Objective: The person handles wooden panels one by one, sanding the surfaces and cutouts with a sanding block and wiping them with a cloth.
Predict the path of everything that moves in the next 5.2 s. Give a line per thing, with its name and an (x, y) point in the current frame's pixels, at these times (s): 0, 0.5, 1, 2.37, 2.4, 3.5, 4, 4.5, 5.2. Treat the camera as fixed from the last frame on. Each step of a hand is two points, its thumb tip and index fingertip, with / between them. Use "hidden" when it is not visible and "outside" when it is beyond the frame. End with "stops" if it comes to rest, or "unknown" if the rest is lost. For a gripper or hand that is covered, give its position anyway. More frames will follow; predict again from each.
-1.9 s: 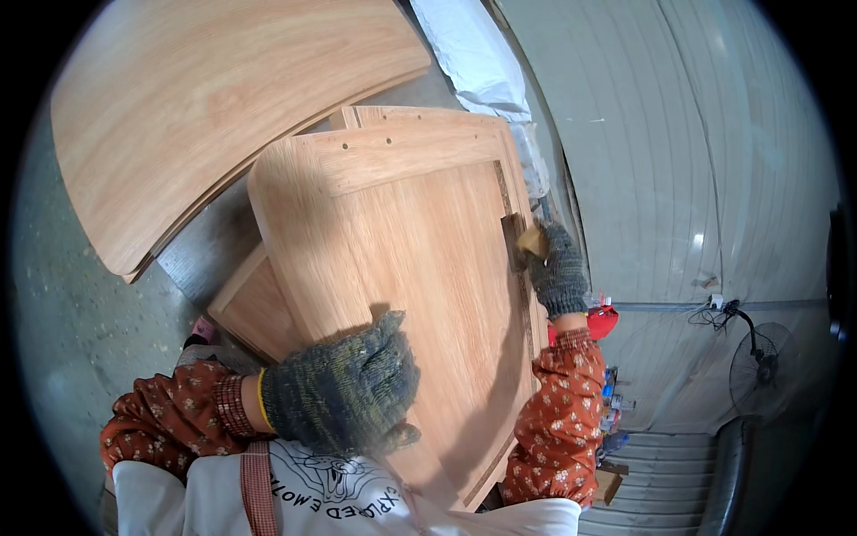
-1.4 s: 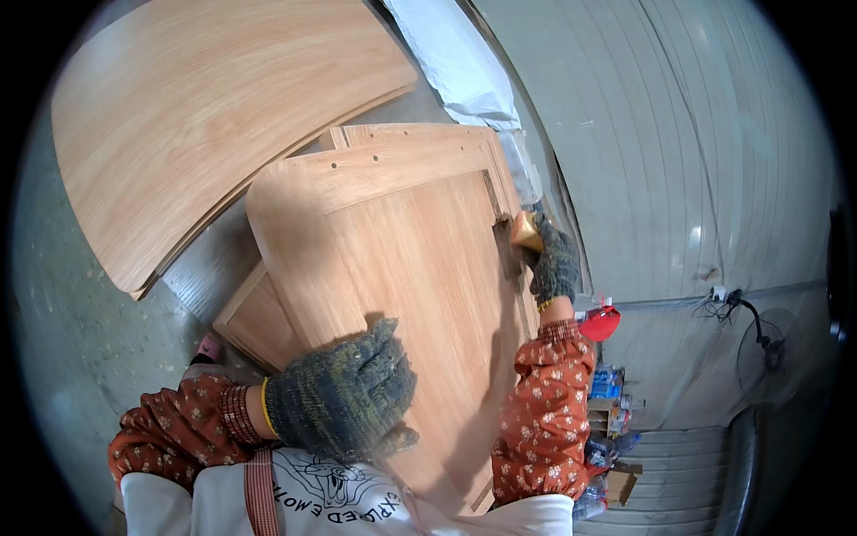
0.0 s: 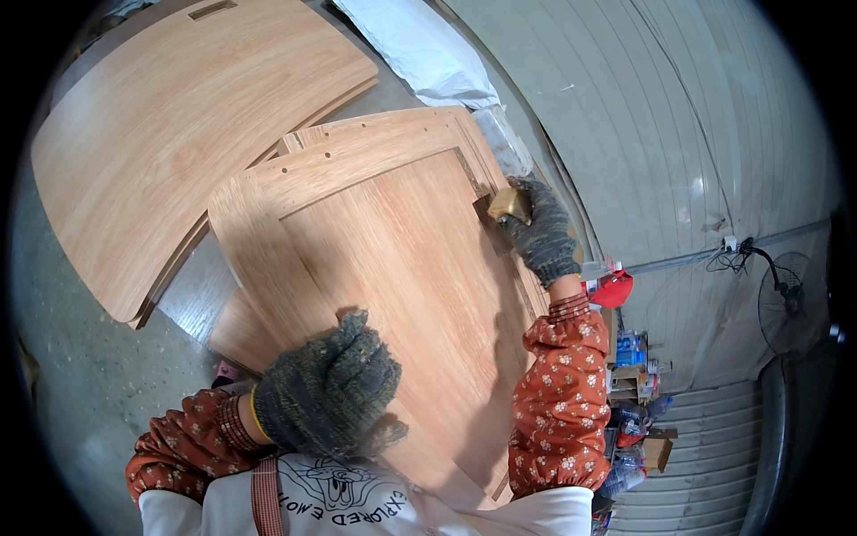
wooden panel with raised frame and slot: (388, 288) (383, 286) (382, 285) (373, 284) (377, 287) (370, 286) (370, 280) (391, 306) (403, 325)
yellow sanding block: (508, 205) (480, 211) (497, 244) (478, 224) (485, 226) (477, 226) (478, 220) (468, 196) (450, 156)
left hand: (389, 420)/(388, 373) (387, 424)/(382, 376) (382, 412)/(376, 370) (395, 428)/(385, 383) (396, 431)/(384, 384) (391, 428)/(377, 378) (337, 383)/(328, 330) (275, 357)/(275, 302) (299, 404)/(296, 351)
right hand: (499, 216)/(509, 185) (496, 230)/(484, 210) (499, 238)/(498, 216) (491, 243)/(467, 214) (493, 240)/(471, 211) (487, 224)/(465, 211) (477, 234)/(474, 195) (481, 182)/(484, 184) (443, 170)/(457, 133)

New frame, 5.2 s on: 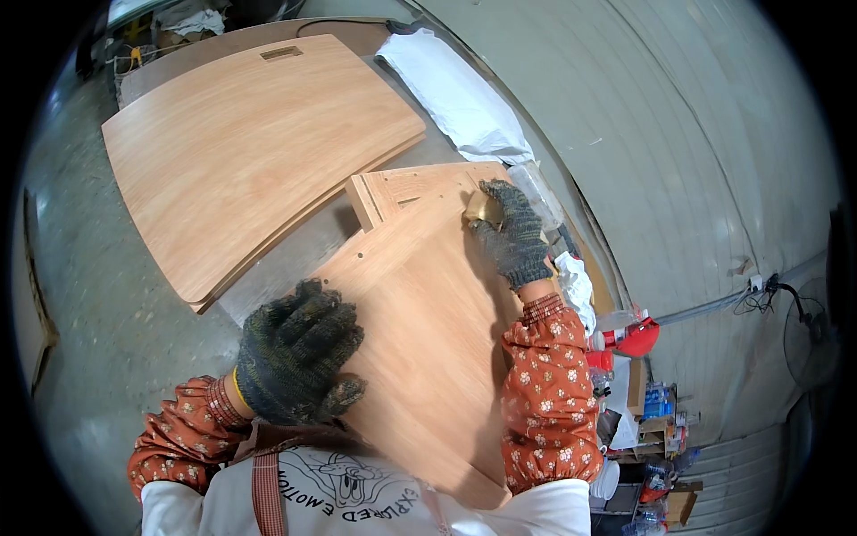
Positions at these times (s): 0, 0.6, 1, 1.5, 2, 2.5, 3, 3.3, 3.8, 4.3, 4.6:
wooden panel with raised frame and slot: (435, 335) (453, 319) (426, 334) (418, 331) (408, 315) (408, 308) (400, 297) (402, 304) (418, 307) (463, 341) (470, 324)
yellow sanding block: (481, 209) (359, 315) (480, 204) (367, 266) (307, 253) (320, 234) (328, 213) (336, 229) (485, 437) (578, 480) (577, 469)
left hand: (346, 381)/(353, 337) (319, 374)/(330, 338) (317, 365)/(325, 336) (303, 340)/(318, 311) (312, 346)/(317, 312) (320, 354)/(323, 318) (321, 375)/(331, 346) (322, 378)/(330, 344) (310, 363)/(315, 324) (336, 375)/(366, 311) (338, 359)/(369, 296)
right hand: (475, 220)/(486, 190) (374, 327)/(348, 294) (470, 209)/(478, 184) (373, 270)/(371, 226) (356, 265)/(337, 233) (356, 244)/(344, 217) (352, 228)/(354, 185) (336, 218)/(343, 192) (465, 452)/(464, 411) (557, 477)/(580, 469) (547, 430)/(572, 425)

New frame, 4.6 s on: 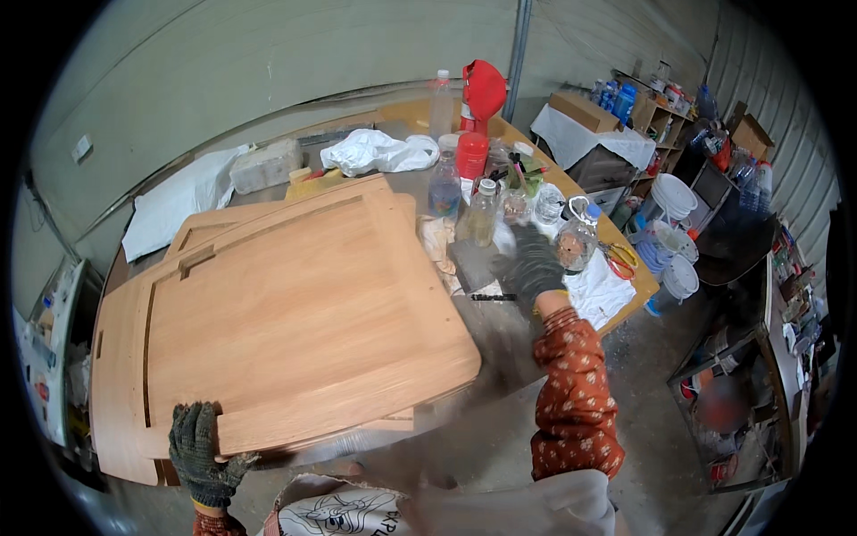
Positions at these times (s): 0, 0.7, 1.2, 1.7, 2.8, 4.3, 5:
wooden panel with raised frame and slot: (295, 315) (266, 324) (264, 323) (262, 327) (273, 328) stops
yellow sanding block: (548, 266) (520, 249) (503, 239) (503, 239) (503, 239) (503, 239) hidden
stained white cloth: (437, 248) (435, 190) (371, 244) (338, 212) (262, 365) (127, 266) (132, 285)
left hand: (252, 457)/(205, 410) (166, 436)/(147, 413) (155, 388)/(131, 359) (160, 383)/(140, 347) (245, 396)/(236, 342) (127, 297)/(122, 286) (145, 311)/(129, 302)
right hand: (498, 260)/(513, 224) (454, 169)/(462, 155) (388, 272)/(385, 240) (333, 215)/(335, 197) (245, 352)/(236, 335) (284, 220)/(292, 198) (521, 244)/(542, 223)

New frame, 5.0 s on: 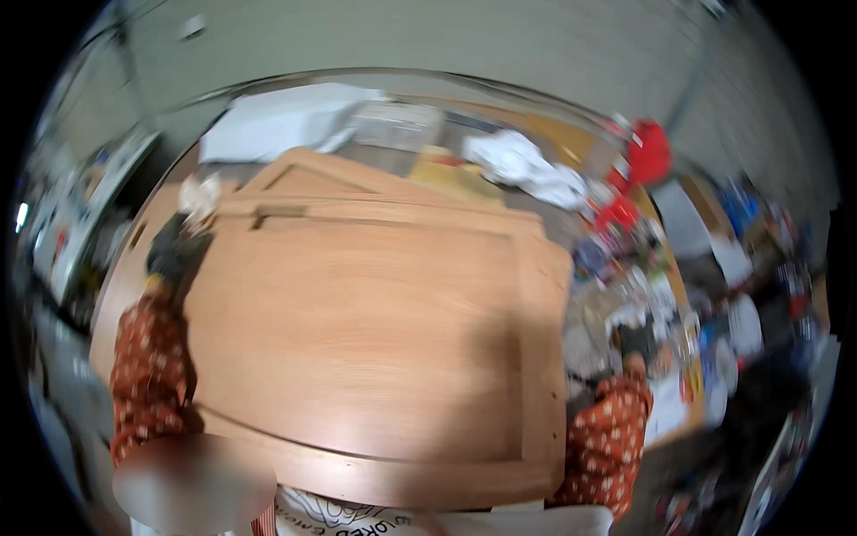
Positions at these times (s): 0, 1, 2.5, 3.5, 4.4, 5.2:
yellow sanding block: hidden (305, 220) (296, 225) (295, 207) (256, 224) (292, 202)
stained white cloth: (198, 201) (201, 238) (195, 248) (189, 248) (191, 252) (197, 249)
left hand: (203, 237)/(188, 219) (233, 230)/(219, 216) (231, 222)/(221, 217) (230, 222)/(218, 216) (229, 220)/(218, 216) (235, 223)/(225, 213)
right hand: (621, 326)/(646, 314) (326, 232)/(303, 212) (331, 208)/(297, 219) (328, 199)/(296, 194) (299, 212)/(269, 220) (296, 192)/(312, 183)

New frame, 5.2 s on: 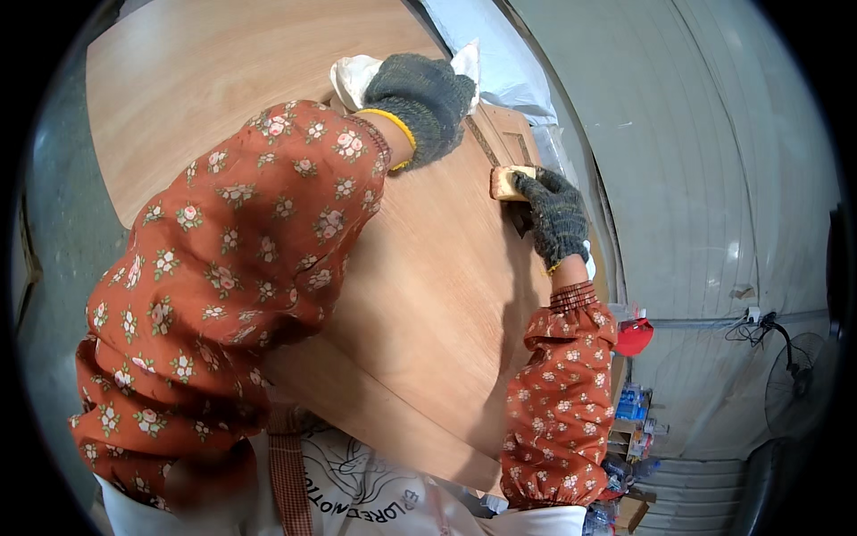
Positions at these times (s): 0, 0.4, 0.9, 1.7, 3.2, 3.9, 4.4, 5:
wooden panel with raised frame and slot: (422, 288) (422, 288) (422, 288) (422, 288) (422, 288) (422, 288) (422, 288) (379, 268)
yellow sanding block: (512, 182) (534, 181) (525, 190) (512, 186) hidden hidden hidden hidden
stained white cloth: (368, 80) (368, 80) (361, 78) (361, 76) (463, 118) (469, 142) (577, 288) (562, 301)
left hand: (450, 125)/(441, 96) (455, 108)/(437, 94) (454, 117)/(438, 90) (457, 116)/(437, 95) (430, 162)/(462, 156) (428, 150)/(448, 143) (573, 294)/(581, 262) (279, 246)/(317, 135)
right hand: (517, 175)/(520, 174) (530, 181)/(551, 172) (502, 198)/(533, 198) (503, 202)/(522, 192) (545, 343)/(564, 332) (533, 343)/(540, 332) (557, 344)/(603, 319) (556, 294)/(571, 288)

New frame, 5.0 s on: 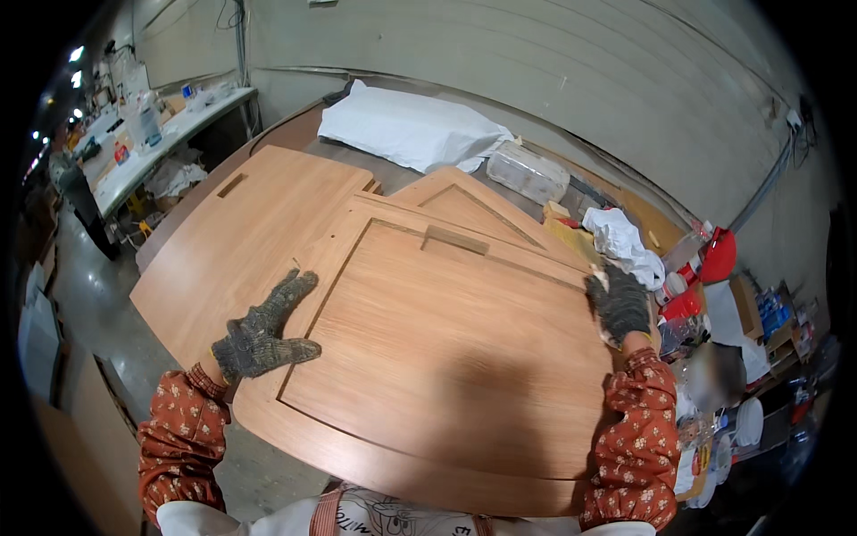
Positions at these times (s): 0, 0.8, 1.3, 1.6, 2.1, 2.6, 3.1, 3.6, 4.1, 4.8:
wooden panel with raised frame and slot: (435, 348) (452, 348) (430, 343) (411, 352) (422, 353) (502, 355) (598, 377) stops
stained white cloth: (600, 279) (488, 231) (366, 206) (327, 244) (332, 235) (661, 275) (661, 314) (756, 324) (641, 469) (719, 382)
clear plastic bottle with purple label: (678, 332) (678, 332) hidden hidden hidden hidden (641, 333) (720, 335) (672, 356) (742, 365)
left hand: (317, 355)/(310, 283) (342, 359)/(332, 276) (357, 348)/(329, 264) (352, 353)/(318, 273) (359, 358)/(321, 272) (322, 337)/(305, 267) (447, 399)/(493, 356) (682, 378)/(718, 318) (673, 432)/(689, 421) (742, 325)/(762, 323)
right hand: (586, 277)/(603, 262) (469, 261)/(480, 223) (361, 219)/(360, 198) (353, 260)/(330, 232) (351, 269)/(352, 239) (665, 299)/(663, 273) (665, 311)/(666, 294) (753, 351)/(755, 340) (635, 451)/(644, 444) (731, 371)/(729, 363)

